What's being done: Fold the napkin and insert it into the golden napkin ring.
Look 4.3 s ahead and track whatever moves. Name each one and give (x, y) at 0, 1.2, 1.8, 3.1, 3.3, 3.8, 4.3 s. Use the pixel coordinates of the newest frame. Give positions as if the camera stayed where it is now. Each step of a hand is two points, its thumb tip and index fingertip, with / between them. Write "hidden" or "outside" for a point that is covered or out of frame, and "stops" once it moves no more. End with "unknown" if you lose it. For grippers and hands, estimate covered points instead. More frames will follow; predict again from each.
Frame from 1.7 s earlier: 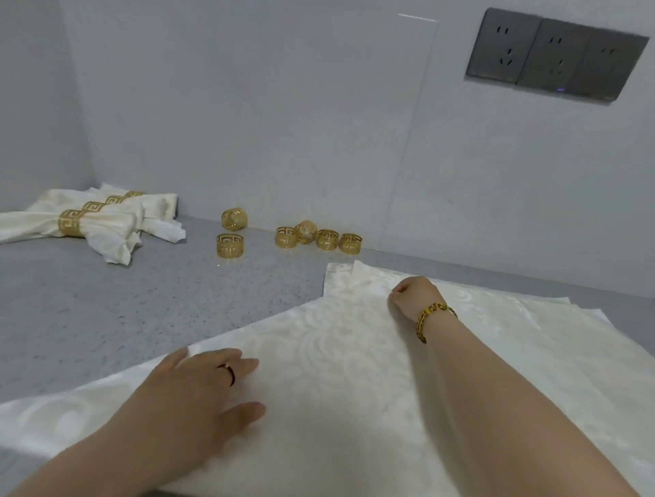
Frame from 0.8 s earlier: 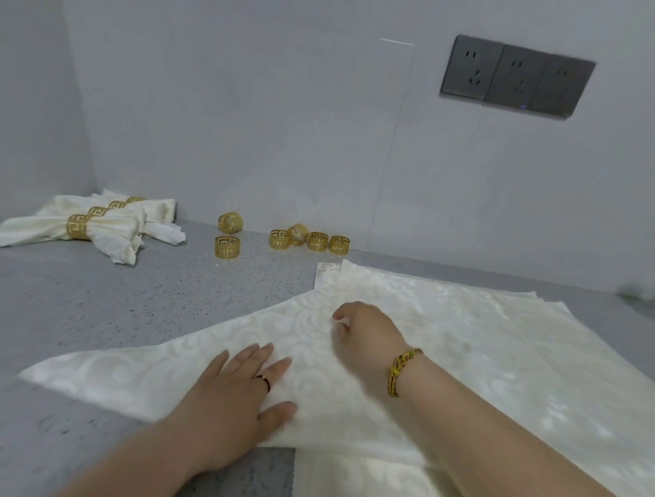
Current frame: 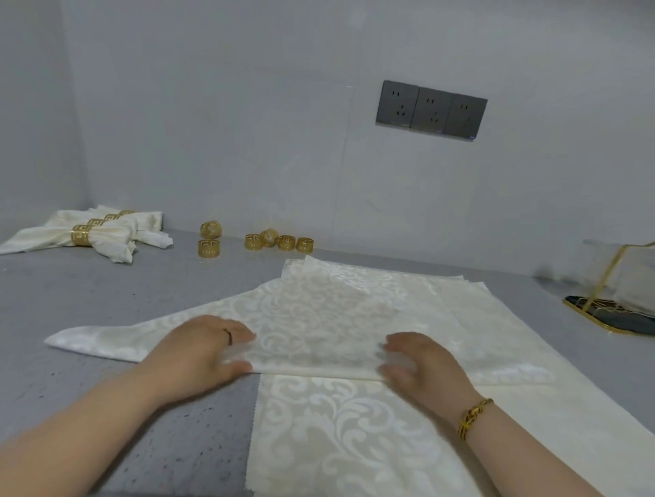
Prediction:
cream patterned cloth napkin: (317, 333) (323, 372) (315, 370) (311, 374) (314, 373) (309, 379) (314, 387)
left hand: (260, 362)/(263, 342) (311, 337)/(293, 309) (299, 345)/(292, 313) (306, 285)/(305, 297) (309, 300)/(306, 290) (311, 285)/(316, 288) (310, 311)/(305, 318)
right hand: (371, 353)/(377, 343) (332, 296)/(333, 287) (312, 282)/(318, 288) (322, 295)/(325, 302) (321, 293)/(324, 304) (325, 296)/(320, 297) (324, 308)/(324, 315)

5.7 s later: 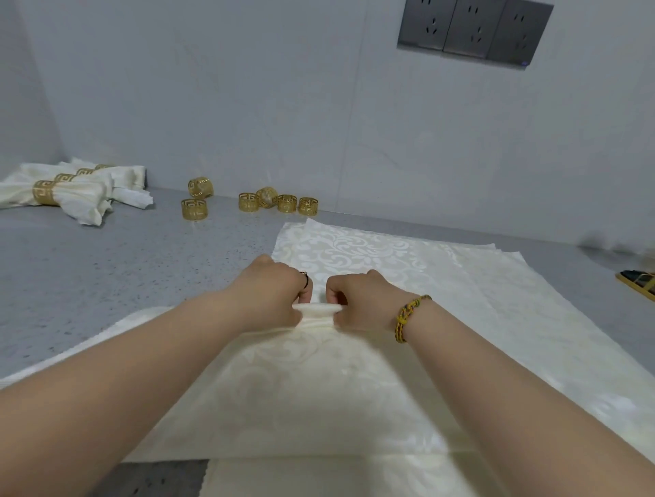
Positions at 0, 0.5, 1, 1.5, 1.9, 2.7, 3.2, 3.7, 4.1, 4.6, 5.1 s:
cream patterned cloth napkin: (312, 379) (319, 389) (317, 378) (313, 377) (313, 379) (308, 394) (323, 401) (331, 393) (288, 395) (254, 398) (259, 402)
left hand: (309, 300)/(311, 299) (310, 338)/(296, 344) (301, 325)/(300, 319) (276, 356)/(295, 350) (282, 355)/(290, 343) (255, 388)/(258, 402) (295, 368)/(286, 382) (286, 369)/(289, 326) (284, 370)/(283, 327) (227, 393)/(204, 382) (262, 346)/(237, 333)
right hand: (339, 311)/(337, 309) (334, 342)/(344, 347) (343, 333)/(337, 326) (353, 359)/(337, 349) (341, 372)/(340, 360) (380, 397)/(352, 397) (376, 397)/(347, 373) (478, 364)/(451, 350) (291, 367)/(273, 344) (292, 385)/(258, 372) (290, 382)/(261, 366)

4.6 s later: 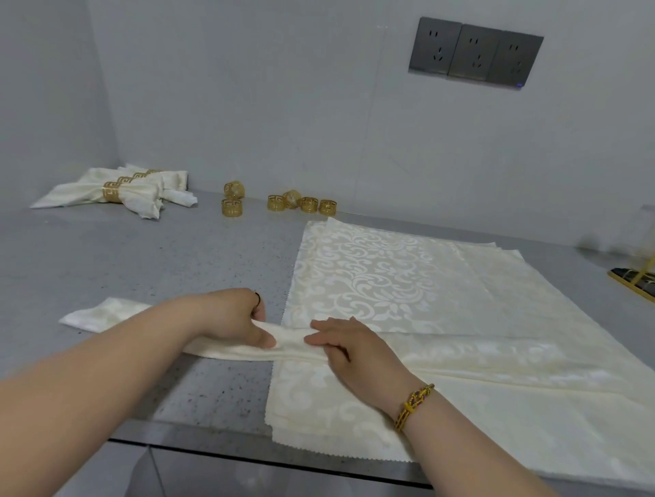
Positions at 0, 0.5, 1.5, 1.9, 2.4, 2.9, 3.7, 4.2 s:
cream patterned cloth napkin: (297, 344) (304, 341) (435, 352) (435, 369) (436, 370) (448, 369) (399, 336) (398, 354)
left hand: (276, 341)/(260, 330) (308, 298)/(292, 286) (362, 349)/(375, 340) (379, 357)/(378, 363) (382, 345)/(420, 343) (396, 341)/(434, 339) (339, 314)/(356, 306) (352, 342)/(360, 335)
right hand: (326, 335)/(299, 326) (325, 331)/(302, 321) (463, 335)/(469, 348) (410, 321)/(407, 317) (419, 354)/(420, 353) (461, 343)/(466, 340) (355, 315)/(363, 322) (432, 311)/(445, 289)

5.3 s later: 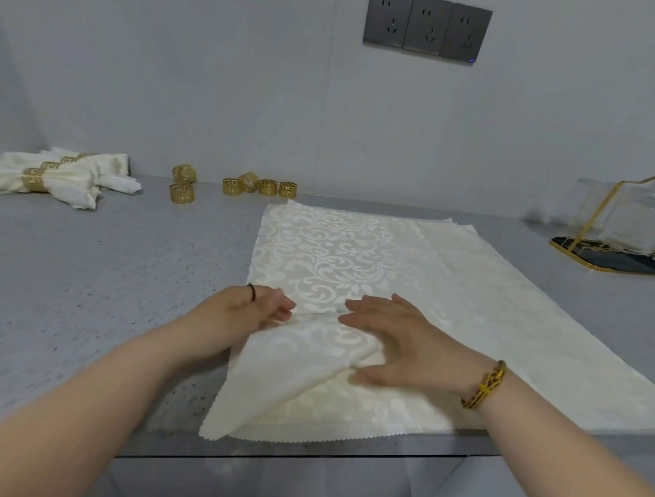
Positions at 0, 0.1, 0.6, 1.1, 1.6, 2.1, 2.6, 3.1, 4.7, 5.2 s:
cream patterned cloth napkin: (317, 348) (324, 349) (332, 339) (324, 341) (344, 342) (333, 339) (331, 331) (326, 342) (257, 251) (251, 252)
left hand: (285, 285)/(297, 310) (319, 324)/(316, 312) (304, 341)/(338, 312) (342, 369)/(331, 337) (341, 337)/(324, 339) (335, 339)/(324, 336) (325, 311)/(332, 300) (340, 345)/(342, 313) (245, 247)/(236, 245) unknown
right hand: (345, 367)/(327, 304) (342, 365)/(325, 312) (350, 355)/(332, 309) (359, 345)/(341, 328) (374, 350)/(354, 327) (336, 345)/(345, 337) (335, 317)/(330, 309) (330, 329)/(324, 319) (306, 206)/(302, 206) (293, 189)/(289, 187)

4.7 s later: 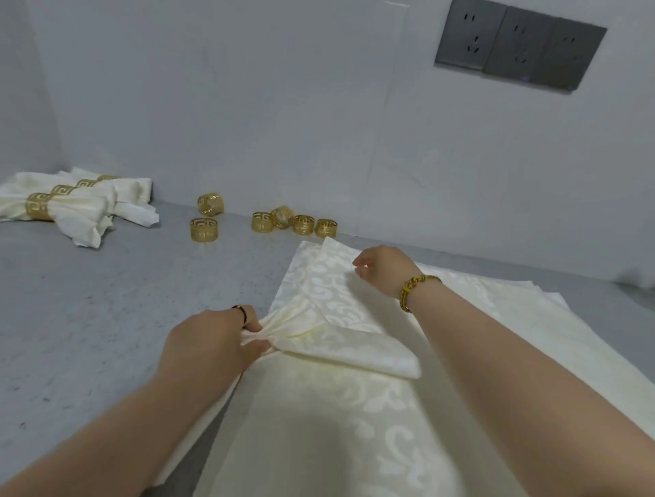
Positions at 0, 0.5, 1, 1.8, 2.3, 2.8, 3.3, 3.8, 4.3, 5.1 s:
cream patterned cloth napkin: (292, 336) (284, 335) (277, 334) (279, 347) (303, 366) (327, 396) (335, 399) stops
golden napkin ring: (325, 229) (322, 229) (346, 231) (429, 378) (426, 369) (438, 384) (462, 384) (460, 411) (445, 411) (445, 429)
right hand: (357, 263)/(350, 259) (335, 230)/(329, 226) (350, 233)/(355, 239) (420, 386)/(438, 339) (409, 384)/(440, 338) (438, 364)/(413, 379) (464, 359)/(485, 385) (461, 376)/(464, 396) (464, 382)/(455, 374) (459, 406)/(475, 410)

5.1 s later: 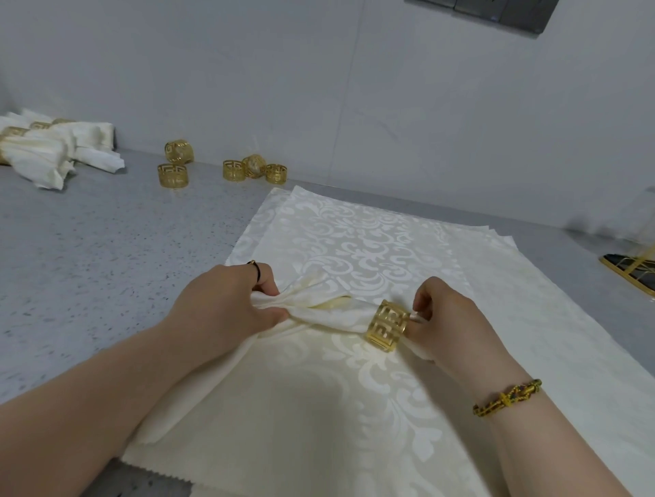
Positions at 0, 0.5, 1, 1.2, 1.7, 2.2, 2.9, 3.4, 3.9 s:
golden napkin ring: (387, 326) (367, 305) (381, 320) (376, 318) (359, 289) (374, 313) (355, 318) (365, 297) (372, 314)
right hand: (403, 313)/(413, 311) (379, 308)/(359, 288) (385, 309)/(378, 322) (383, 328)/(385, 330) (364, 327)/(344, 284) (370, 318)/(374, 319) (362, 300)/(361, 306) (374, 282)/(363, 279) (350, 315)/(369, 289)

